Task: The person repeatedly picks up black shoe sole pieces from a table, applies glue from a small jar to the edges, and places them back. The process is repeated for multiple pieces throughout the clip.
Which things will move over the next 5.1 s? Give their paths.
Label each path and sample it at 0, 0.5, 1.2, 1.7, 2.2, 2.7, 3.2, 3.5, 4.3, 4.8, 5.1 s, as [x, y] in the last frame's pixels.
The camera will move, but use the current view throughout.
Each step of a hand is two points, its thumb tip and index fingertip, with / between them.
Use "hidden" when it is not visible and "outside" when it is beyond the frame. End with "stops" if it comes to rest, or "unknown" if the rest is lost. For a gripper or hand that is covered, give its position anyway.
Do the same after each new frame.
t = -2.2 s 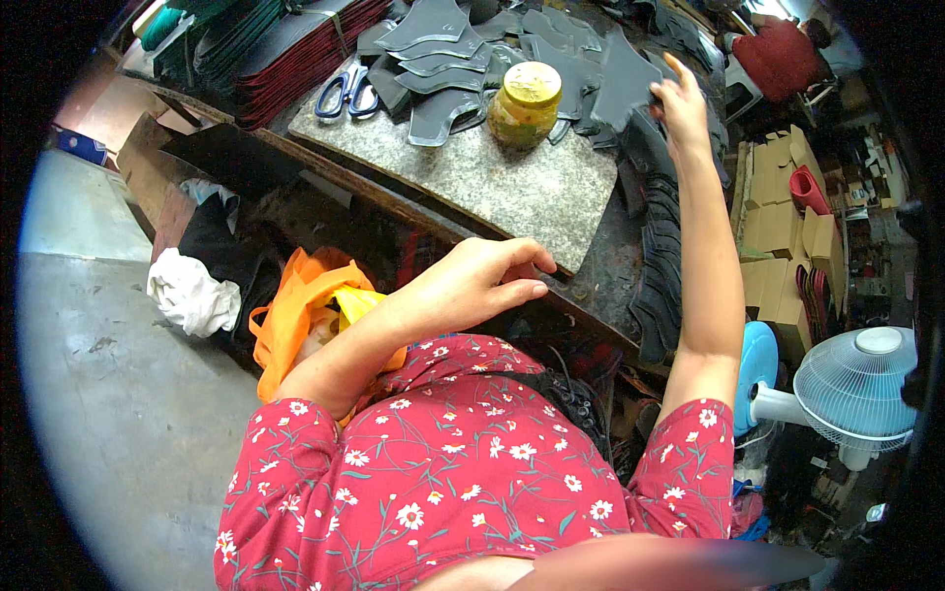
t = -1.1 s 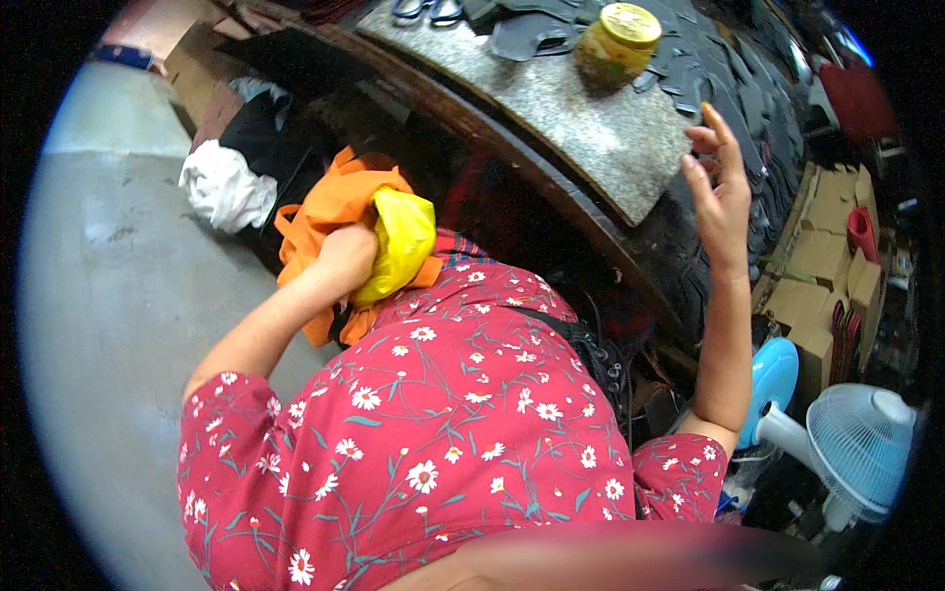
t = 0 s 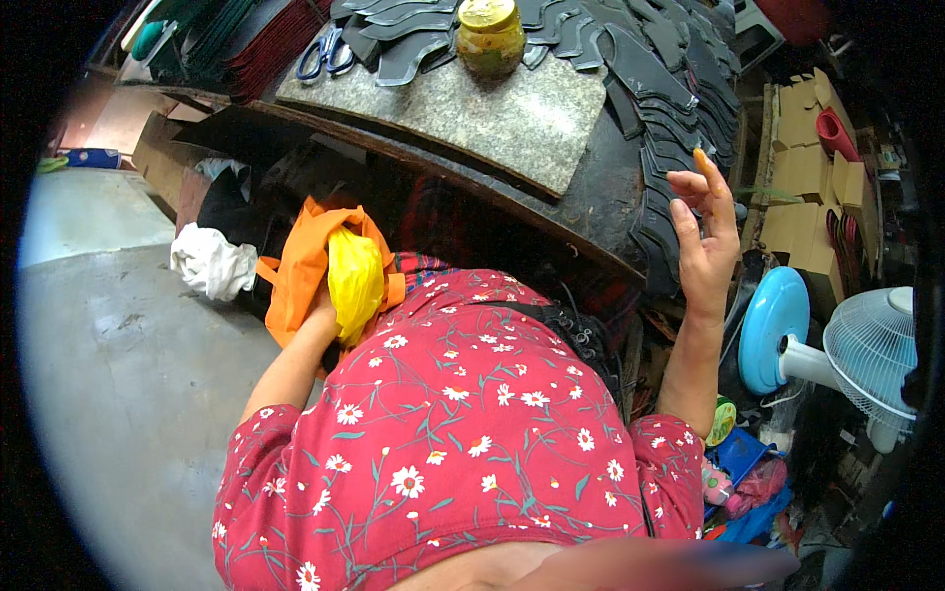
black and red shoe upper: hidden hidden [228, 253] [513, 154] [518, 177] [514, 174] [514, 174] [513, 153] [528, 157] [530, 146] [530, 146]
yellow plastic bag: [354, 279] [360, 289] [317, 249] stops
black shoe sole piece: hidden hidden hidden [544, 107] [533, 115] [533, 115] [533, 115] [569, 106] [573, 89] stops
left hand: [381, 279]/[380, 257] [326, 293]/[321, 285] [220, 292]/[214, 232] [588, 169]/[612, 124] [578, 186]/[589, 156] [575, 181]/[570, 180] [533, 193]/[542, 178] [529, 180]/[532, 172] [594, 145]/[576, 133] [530, 30]/outside outside
right hand: [673, 201]/[696, 152] [662, 193]/[678, 143] [642, 181]/[654, 129] [669, 189]/[688, 145] [605, 186]/[631, 121] [603, 169]/[624, 125] [586, 179]/[605, 113] [646, 136]/[657, 81] [564, 35]/outside [589, 13]/outside [513, 42]/[518, 9]

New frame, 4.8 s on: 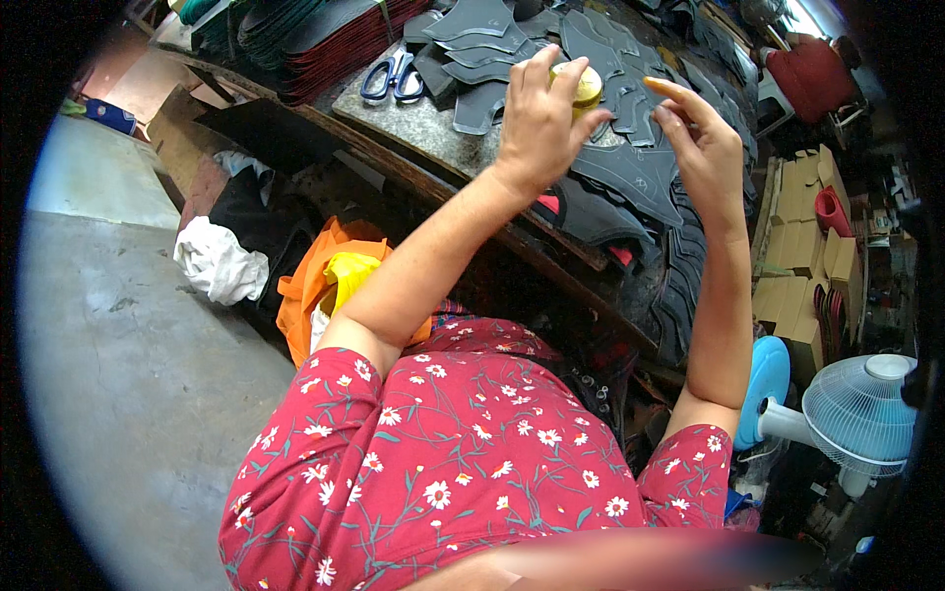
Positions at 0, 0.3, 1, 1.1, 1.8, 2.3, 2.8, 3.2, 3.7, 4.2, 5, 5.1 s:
yellow glue jar lid: [582, 84] [572, 65] [574, 84] stops
black shoe sole piece: [632, 174] [632, 174] [632, 174] [649, 184] [642, 173] [620, 256] [564, 252] [564, 240] [562, 222] [601, 252] [688, 137] [685, 135]
left hand: [600, 108]/[585, 74] [574, 69]/[565, 58] [614, 138]/[621, 124] [620, 171]/[641, 154] [640, 217]/[640, 184] [588, 257]/[607, 218] [580, 230]/[584, 216] [583, 211]/[587, 199] [571, 196]/[573, 186] [579, 254]/[592, 224] [575, 137]/[584, 112] [582, 117]/[586, 81]
right hand: [658, 106]/[650, 75] [578, 114]/[587, 81] [680, 171]/[688, 146] [718, 189]/[722, 170] [677, 250]/[734, 207] [629, 257]/[678, 175] [640, 237]/[627, 206] [624, 262]/[620, 220] [592, 299]/[567, 274] [632, 256]/[637, 188] [705, 157]/[711, 120] [702, 162]/[710, 122]

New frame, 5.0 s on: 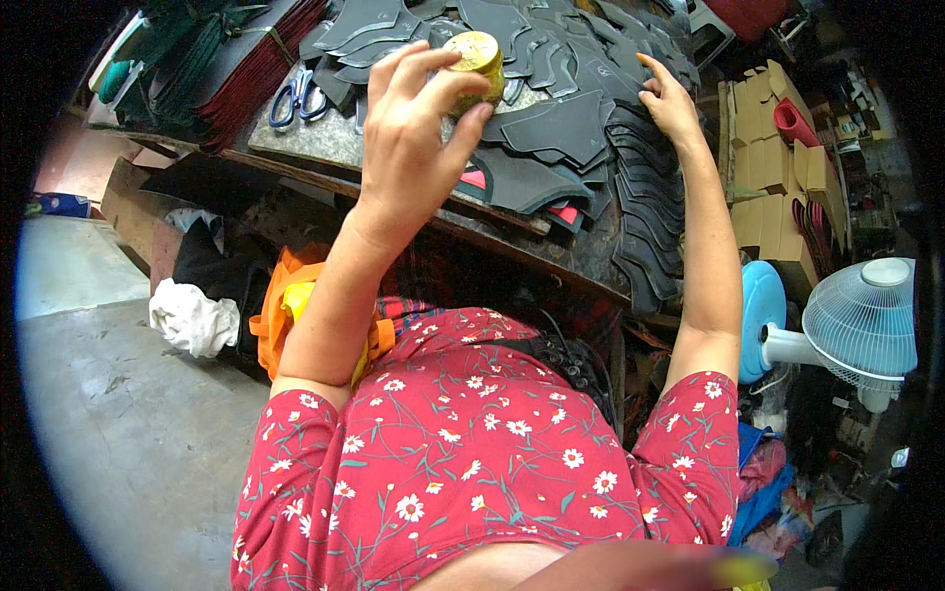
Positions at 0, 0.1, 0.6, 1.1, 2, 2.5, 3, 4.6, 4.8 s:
yellow glue jar lid: [472, 52] [472, 52] [464, 30] [480, 47] [467, 52] stops
black shoe sole piece: [564, 127] [564, 127] [564, 127] [564, 127] [563, 107] [508, 149] [501, 133] [491, 4] [488, 8]
left hand: [477, 105]/[479, 77] [481, 84]/[475, 46] [468, 41]/[461, 28] [480, 51]/[476, 36] [552, 151]/[543, 141] [526, 181]/[532, 163] [525, 166]/[535, 152] [482, 154]/[481, 139] [488, 124]/[483, 111]
right hand: [642, 93]/[640, 54] [640, 99]/[640, 56] [536, 81]/[527, 39] [513, 101]/[514, 57] [626, 178]/[670, 123] [585, 182]/[581, 123] [584, 228]/[559, 183] [515, 3]/outside [515, 8]/outside

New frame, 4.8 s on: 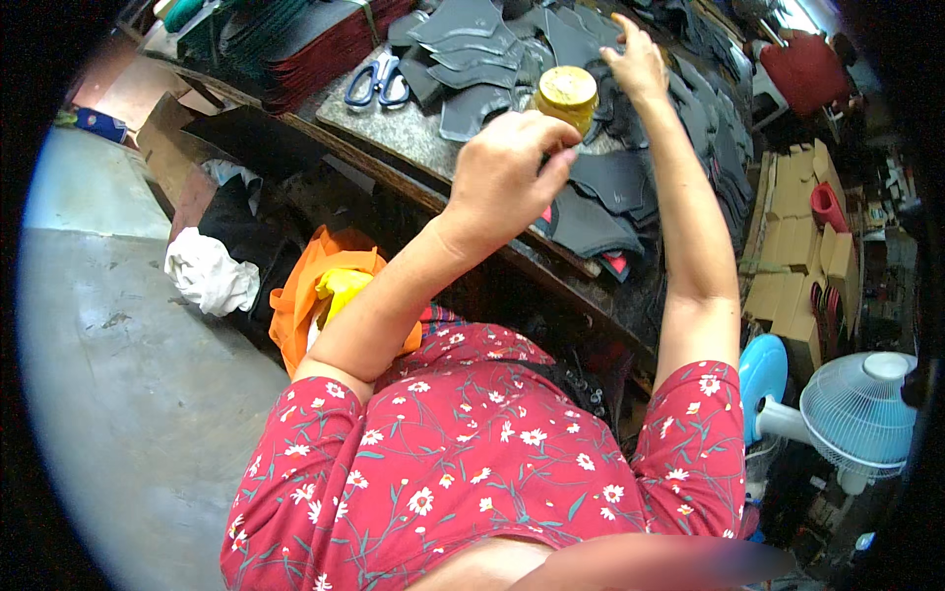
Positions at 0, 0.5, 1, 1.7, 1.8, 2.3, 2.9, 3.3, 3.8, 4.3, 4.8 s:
black shoe sole piece: [614, 179] [614, 179] [614, 179] [630, 184] [629, 183] [641, 185] [602, 190] [597, 177] [584, 158] [627, 167] [566, 25]
left hand: [571, 161]/[569, 147] [609, 159]/[616, 132] [569, 75]/[557, 58] [590, 183]/[604, 154] [588, 179]/[604, 147] [619, 202]/[611, 185] [603, 209]/[609, 196] [601, 192]/[610, 179] [590, 182]/[594, 163] [590, 215]/[594, 195] [545, 167]/[542, 152]
right hand: [601, 47]/[614, 14] [677, 137]/[682, 102] [554, 123]/[571, 86] [685, 218]/[694, 194] [688, 233]/[697, 206] [668, 227]/[716, 175] [636, 242]/[647, 188] [624, 272]/[617, 236] [607, 283]/[591, 251] [673, 174]/[702, 103] [588, 13]/outside

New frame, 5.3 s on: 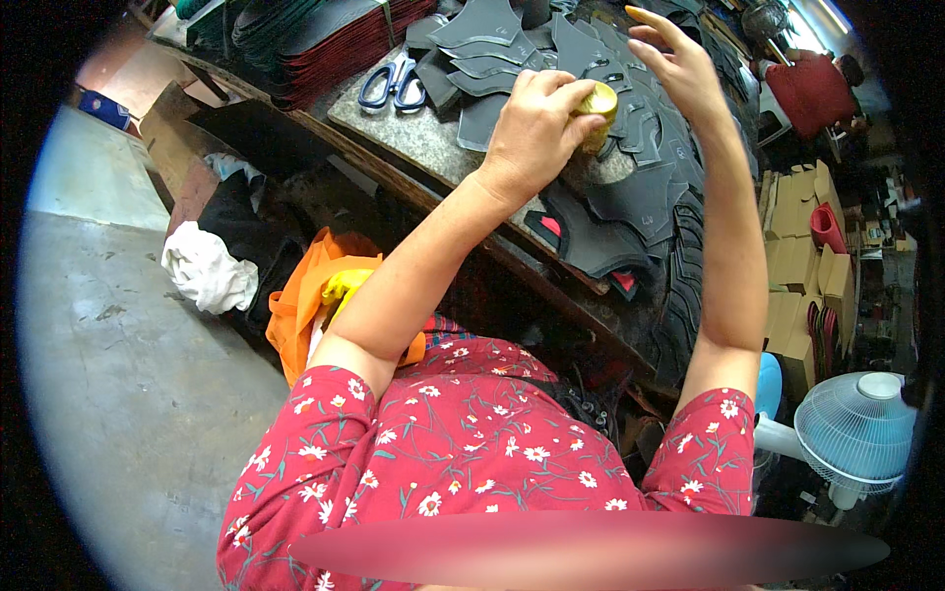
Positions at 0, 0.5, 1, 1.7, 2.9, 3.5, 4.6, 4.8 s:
yellow glue jar lid: [595, 99] [583, 77] [594, 105] stops
black shoe sole piece: [638, 199] [638, 199] [650, 207] [656, 218] [613, 173] [626, 216] [576, 38] [576, 37]
left hand: [597, 120]/[592, 81] [573, 77]/[568, 71] [621, 196]/[630, 174] [646, 261]/[647, 243] [622, 208]/[612, 195] [606, 259]/[615, 242] [552, 172]/[554, 149] [582, 136]/[579, 91]
right hand: [630, 47]/[632, 12] [581, 141]/[595, 103] [716, 205]/[722, 179] [679, 248]/[736, 199] [642, 283]/[636, 257] [663, 255]/[682, 202] [591, 37]/[607, 12] [600, 29]/[615, 4]

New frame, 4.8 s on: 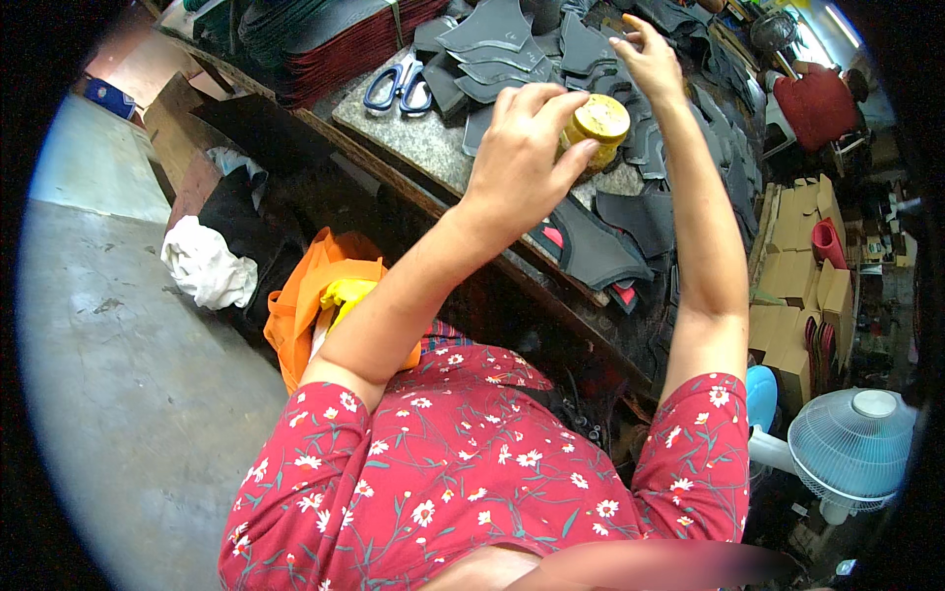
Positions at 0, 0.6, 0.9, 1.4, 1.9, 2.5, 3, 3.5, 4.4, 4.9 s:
yellow glue jar lid: [601, 117] [597, 95] [608, 111] [603, 113] stops
black shoe sole piece: [638, 217] [638, 217] [638, 217] [647, 220] [654, 210] [667, 223] [624, 256] [617, 232] [610, 275] [706, 177]
left hand: [588, 147]/[586, 102] [591, 100]/[583, 87] [604, 123]/[605, 101] [604, 250]/[615, 218] [628, 208]/[650, 171] [654, 230]/[646, 200] [622, 289]/[622, 269] [622, 273]/[621, 262] [593, 304]/[592, 292] [577, 197]/[582, 166]
right hand: [609, 37]/[625, 13] [579, 155]/[595, 119] [622, 182]/[635, 139] [690, 268]/[700, 240] [691, 268]/[726, 228] [692, 268]/[738, 226] [668, 291]/[684, 242] [643, 319]/[642, 286] [638, 295]/[676, 234] [725, 209]/[747, 167]

